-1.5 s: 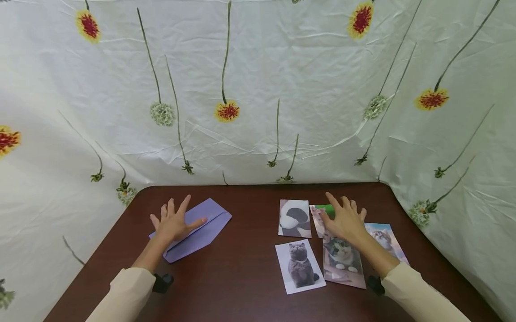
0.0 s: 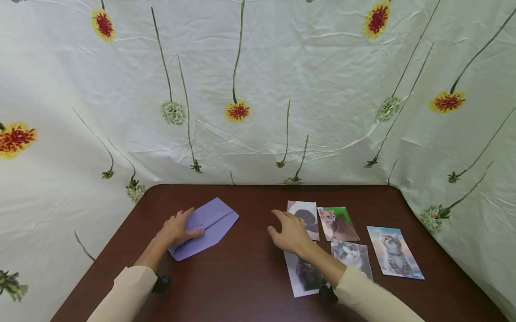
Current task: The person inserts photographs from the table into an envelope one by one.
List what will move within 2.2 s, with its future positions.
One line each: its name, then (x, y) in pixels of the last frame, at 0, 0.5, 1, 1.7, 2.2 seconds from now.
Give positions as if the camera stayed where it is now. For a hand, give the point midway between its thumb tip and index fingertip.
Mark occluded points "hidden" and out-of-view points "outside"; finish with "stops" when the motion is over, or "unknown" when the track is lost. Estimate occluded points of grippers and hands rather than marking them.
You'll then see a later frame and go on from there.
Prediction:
purple envelope: (202, 228) (201, 228) (205, 228) (217, 227) (229, 226)
left hand: (189, 220) (188, 222) (191, 221) (205, 220) (219, 219)
right hand: (261, 218) (256, 220) (263, 218) (269, 215) (287, 214)

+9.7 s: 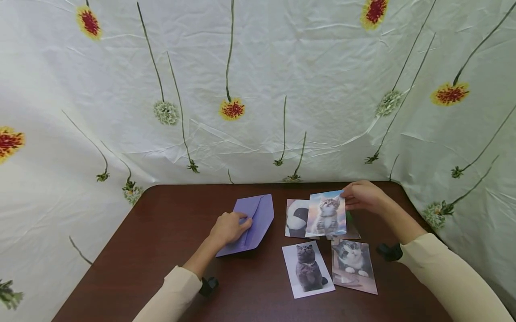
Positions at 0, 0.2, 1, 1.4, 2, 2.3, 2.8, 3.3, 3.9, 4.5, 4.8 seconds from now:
photo of kitten on pastel sky background: (327, 215) (318, 214) (287, 213) (275, 217) (267, 218) (267, 217) (262, 217) (258, 220) stops
right hand: (329, 195) (321, 194) (291, 193) (279, 197) (270, 197) (271, 197) (265, 197) (259, 202) (254, 205) (249, 207) (249, 208)

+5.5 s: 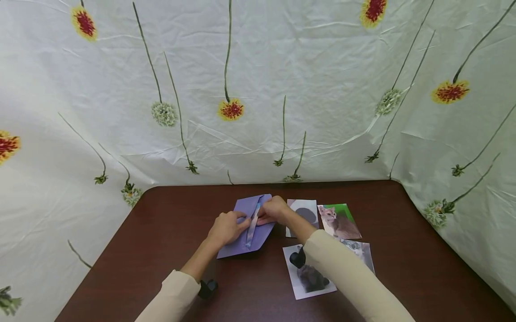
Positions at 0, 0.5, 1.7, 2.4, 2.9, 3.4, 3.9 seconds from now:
right hand: (248, 214) (248, 214) (252, 210) (267, 202) (287, 202) (310, 204) (333, 215)

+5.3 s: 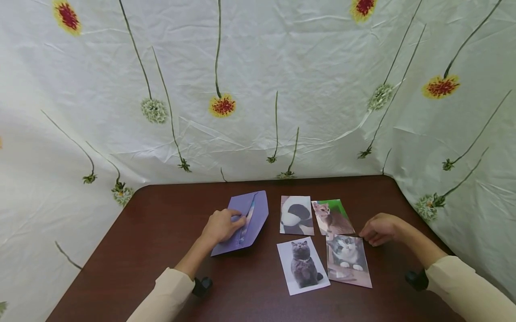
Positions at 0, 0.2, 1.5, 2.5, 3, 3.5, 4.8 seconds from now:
photo of gray and white cat: (347, 260) (347, 260) (343, 256) (345, 247) (343, 239) (335, 230) (297, 214)
right hand: (350, 236) (351, 238) (348, 233) (344, 224) (341, 218) (335, 211) (304, 195)

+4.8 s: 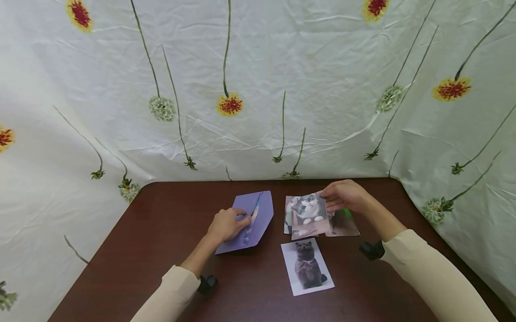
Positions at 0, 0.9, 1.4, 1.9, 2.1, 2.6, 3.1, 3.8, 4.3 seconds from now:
photo of gray and white cat: (310, 216) (281, 211) (271, 214) (268, 216) (269, 216) (264, 216) (260, 217) (257, 218) (255, 219)
right hand: (309, 196) (285, 193) (276, 197) (274, 199) (274, 198) (269, 198) (263, 200) (256, 202) (252, 204)

